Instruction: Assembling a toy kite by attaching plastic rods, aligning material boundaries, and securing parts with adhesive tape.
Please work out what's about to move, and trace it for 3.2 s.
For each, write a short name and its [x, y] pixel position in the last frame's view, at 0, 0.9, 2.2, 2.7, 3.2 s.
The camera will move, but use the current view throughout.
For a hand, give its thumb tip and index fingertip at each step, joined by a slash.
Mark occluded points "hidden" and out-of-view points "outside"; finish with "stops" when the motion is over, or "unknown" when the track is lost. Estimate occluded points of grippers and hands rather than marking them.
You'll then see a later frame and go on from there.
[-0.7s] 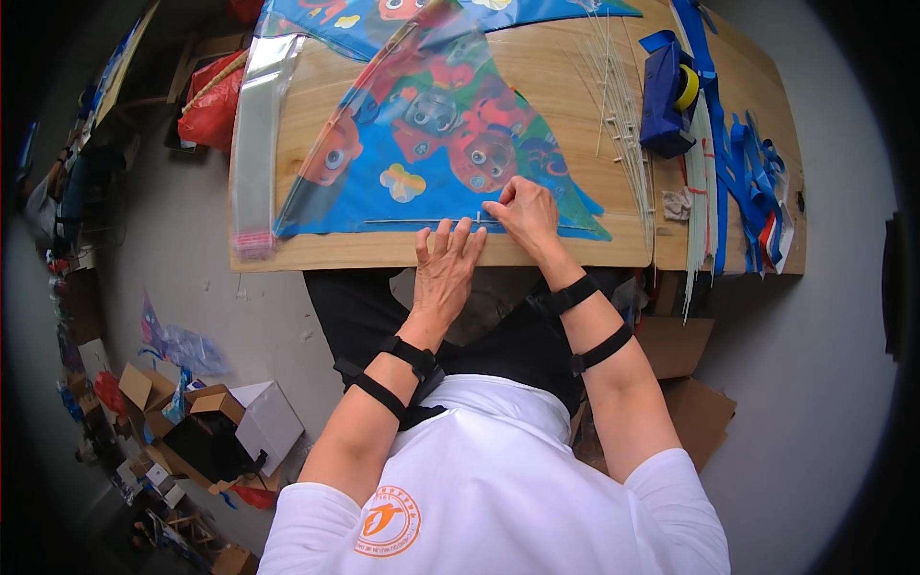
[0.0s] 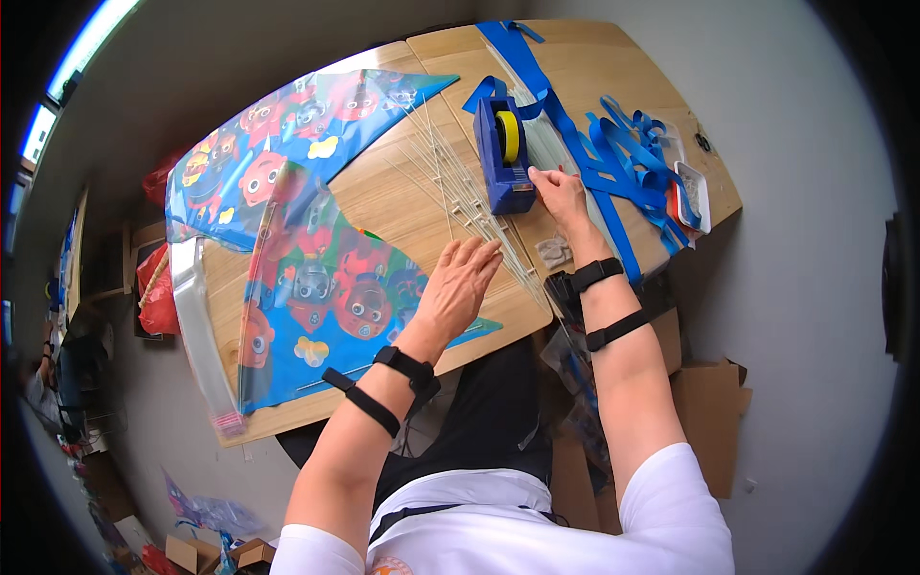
small piece of clear adhesive tape: hidden [535, 197] [373, 349] [377, 359] [382, 356]
left hand: [481, 278]/[498, 254] [491, 247]/[497, 239] [372, 396]/[370, 368] stops
right hand: [529, 176]/[532, 183] [540, 204]/[537, 208] [374, 352]/[382, 354] [379, 353]/[383, 351] [382, 349]/[389, 346]

